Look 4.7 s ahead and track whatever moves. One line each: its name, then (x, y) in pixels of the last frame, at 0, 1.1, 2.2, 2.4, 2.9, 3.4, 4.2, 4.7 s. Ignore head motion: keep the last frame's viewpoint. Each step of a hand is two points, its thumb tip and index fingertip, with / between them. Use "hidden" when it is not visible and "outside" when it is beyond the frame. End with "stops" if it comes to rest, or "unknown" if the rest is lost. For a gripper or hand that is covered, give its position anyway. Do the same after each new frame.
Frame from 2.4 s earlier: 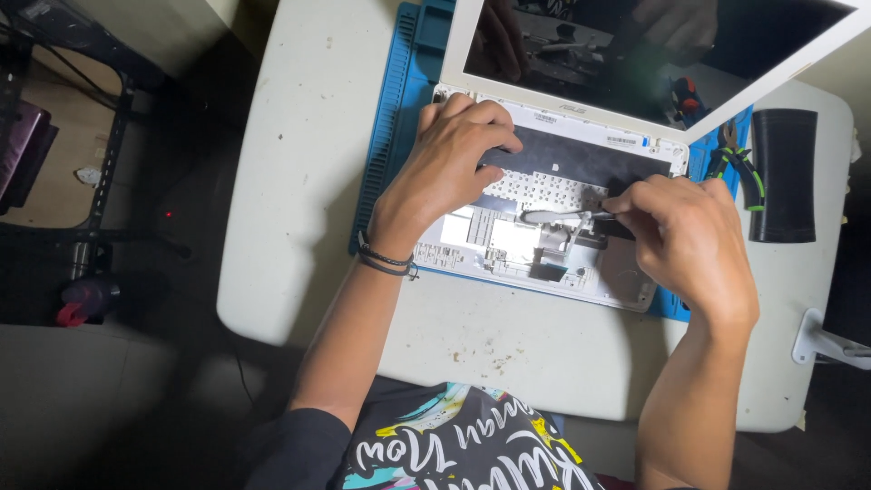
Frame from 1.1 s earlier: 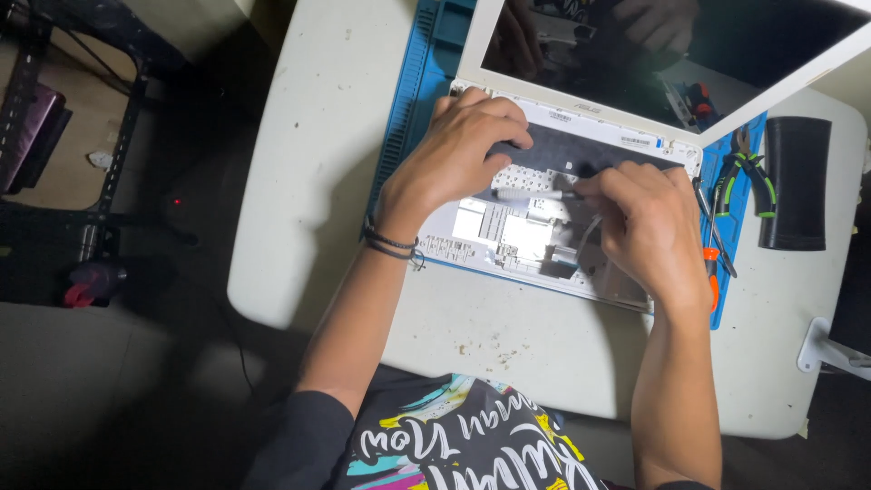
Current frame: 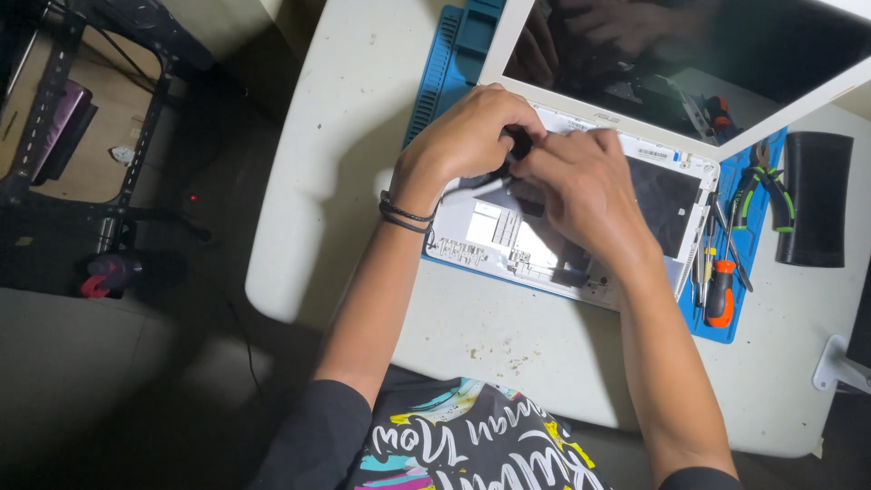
white and black toothbrush: (498, 181) (500, 200) (483, 175) (499, 158) (494, 179) (484, 222) (524, 250) (514, 246)
left hand: (504, 135)/(538, 143) (498, 131)/(515, 133) (485, 129)/(508, 128) (490, 131)/(512, 127) (497, 134)/(512, 127) (497, 135)/(512, 128) (495, 159)/(513, 128) (500, 157)/(511, 125)
right hand: (534, 173)/(521, 178) (552, 196)/(521, 185) (505, 157)/(494, 153) (549, 136)/(515, 135) (517, 173)/(507, 163) (537, 215)/(495, 210) (571, 253)/(558, 252) (557, 253)/(542, 244)

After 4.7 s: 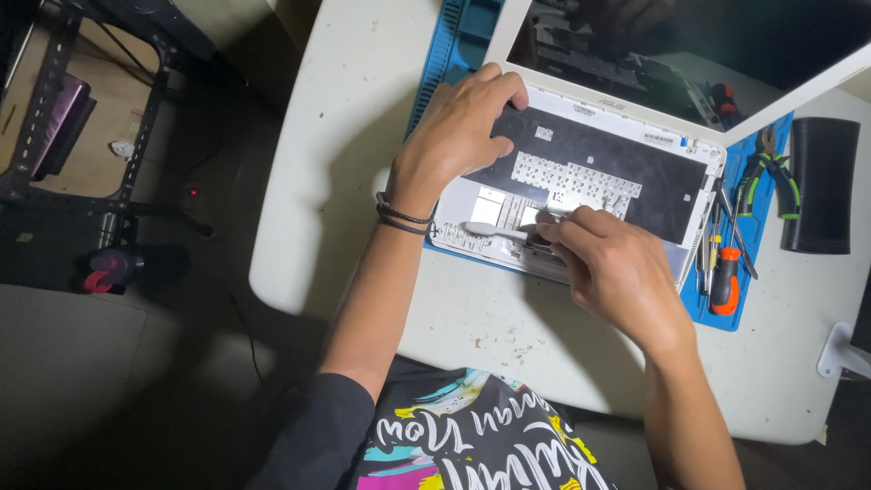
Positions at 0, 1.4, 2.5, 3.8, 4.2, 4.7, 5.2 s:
white and black toothbrush: (519, 234) (561, 260) (618, 272) (579, 244) (596, 219) (568, 216) (572, 211)
left hand: (504, 145)/(516, 111) (516, 181)/(530, 158) (520, 204)/(532, 161) (519, 204)/(535, 161) (516, 183)/(535, 164) stops
right hand: (562, 240)/(547, 231) (603, 267)/(593, 275) (660, 283)/(652, 281) (619, 252)/(610, 249) (641, 228)/(630, 229) (604, 224)/(598, 232) (606, 213)/(599, 220)

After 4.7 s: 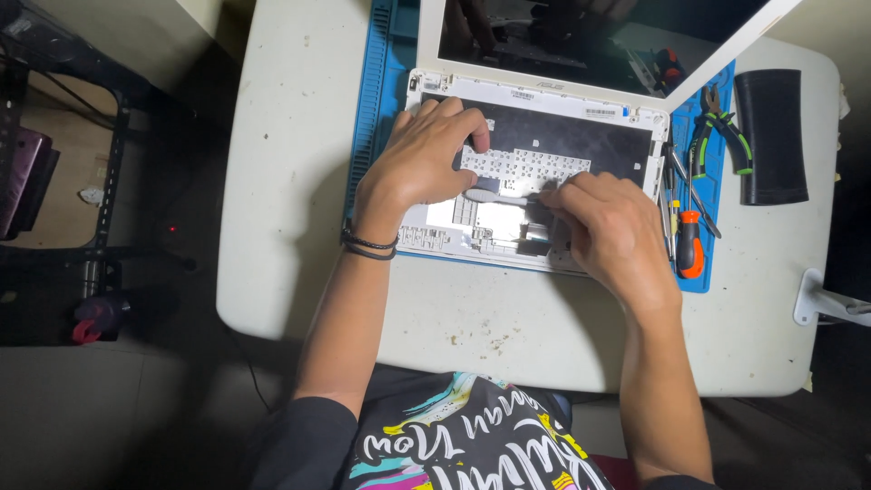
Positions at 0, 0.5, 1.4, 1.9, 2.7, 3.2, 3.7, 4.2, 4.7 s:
white and black toothbrush: (520, 201) (523, 196) (559, 198) (555, 200) (551, 199) (569, 201) (593, 211) (614, 200) (634, 244)
left hand: (469, 177)/(477, 156) (469, 176)/(480, 155) (472, 178)/(476, 155) (470, 179)/(478, 155) (471, 173)/(479, 151) (468, 177)/(476, 155) (466, 178)/(477, 154) (470, 172)/(482, 155) (550, 244)/(555, 223)
right hand: (556, 205)/(550, 213) (556, 193)/(550, 202) (607, 196)/(593, 199) (609, 204)/(586, 202) (577, 202)/(576, 207) (604, 206)/(604, 215) (629, 216)/(627, 227) (667, 215)/(652, 213) (687, 257)/(677, 258)

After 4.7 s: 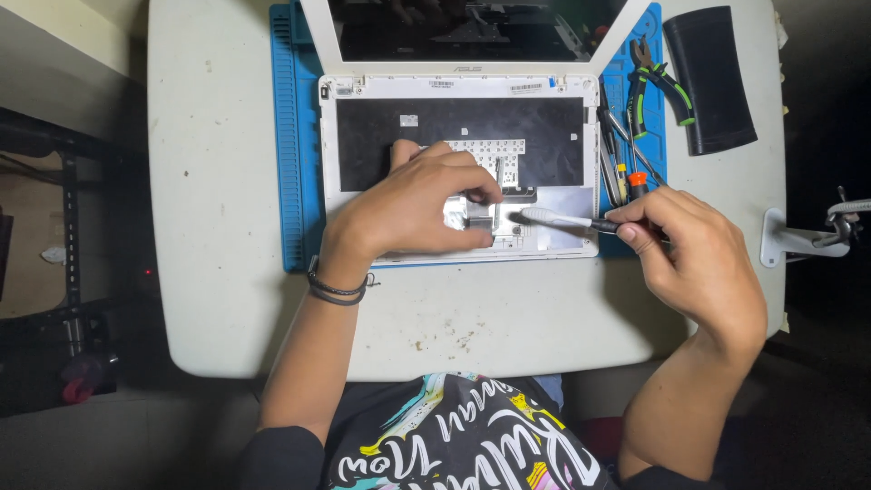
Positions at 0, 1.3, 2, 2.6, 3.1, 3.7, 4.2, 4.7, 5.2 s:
white and black toothbrush: (578, 222) (595, 206) (599, 208) (564, 211) (580, 219) (569, 209) (577, 238) (572, 242) (580, 241)
left hand: (489, 238)/(493, 215) (495, 208)/(492, 187) (488, 206)/(488, 196) (497, 211)/(505, 180) (497, 200)/(506, 181) stops
right hand: (632, 227)/(622, 230) (644, 216)/(633, 214) (649, 219)/(639, 216) (604, 213)/(601, 211) (614, 225)/(615, 227) (618, 215)/(607, 218) (623, 235)/(609, 241) (622, 237)/(609, 243) (627, 243)/(616, 247)

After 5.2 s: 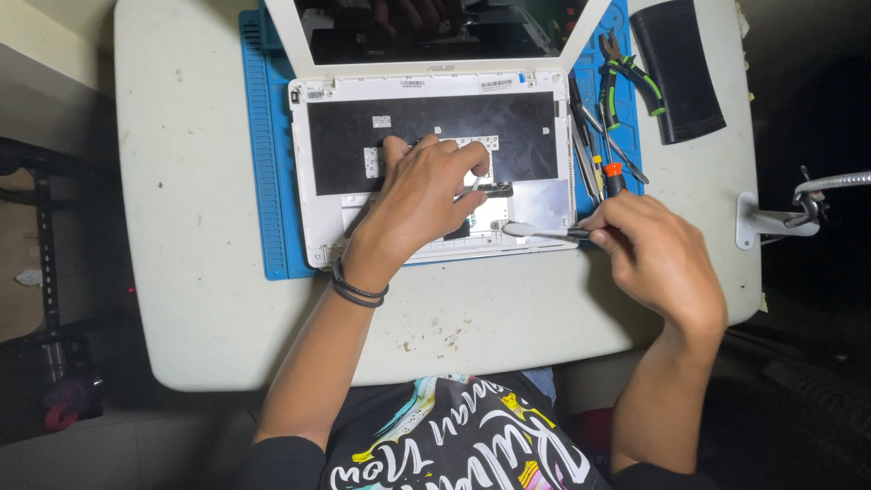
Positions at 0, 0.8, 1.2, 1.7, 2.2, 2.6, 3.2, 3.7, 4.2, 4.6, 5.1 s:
white and black toothbrush: (559, 233) (559, 238) (527, 240) (497, 250) (484, 256) (515, 248) (576, 141) (565, 113) (575, 124) stops
left hand: (474, 192)/(477, 179) (477, 194)/(476, 178) (471, 198)/(478, 178) (473, 197)/(476, 181) (470, 197)/(475, 181) (473, 194)/(472, 179) (491, 176)/(493, 161) (511, 165)/(519, 111) (512, 164)/(520, 108) (513, 163)/(522, 108) (520, 164)/(519, 112)
right hand: (605, 232)/(595, 237) (598, 226)/(593, 236) (556, 236)/(567, 240) (528, 245)/(540, 252) (519, 254)/(527, 259) (556, 242)/(550, 247) (607, 172)/(602, 144) (589, 149)/(576, 123) (592, 157)/(583, 138) (587, 161)/(581, 140) (583, 161)/(582, 141)

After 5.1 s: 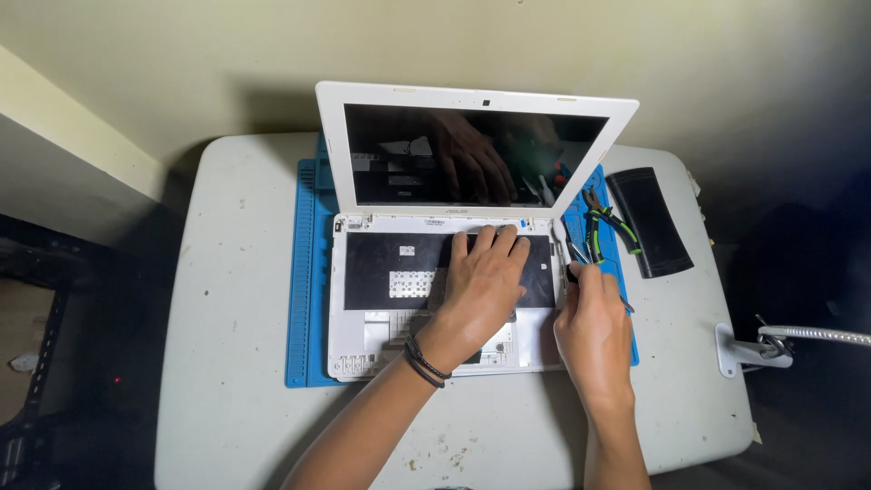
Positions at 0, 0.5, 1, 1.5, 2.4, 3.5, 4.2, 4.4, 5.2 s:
white and black toothbrush: (566, 259) (567, 258) (576, 274) (576, 260) (579, 293) (579, 298) (578, 308) (580, 295) (598, 323)
left hand: (522, 289)/(521, 247) (517, 287)/(523, 242) (517, 287)/(525, 240) (517, 291)/(524, 240) (518, 293)/(523, 242) (528, 311)/(525, 245) (529, 325)/(529, 246) stops
right hand: (577, 291)/(575, 274) (576, 288)/(573, 273) (587, 305)/(583, 291) (588, 288)/(582, 277) (591, 325)/(583, 314) (592, 329)/(583, 318) (587, 341)/(583, 329) (588, 326)/(583, 313) (642, 336)/(619, 332)

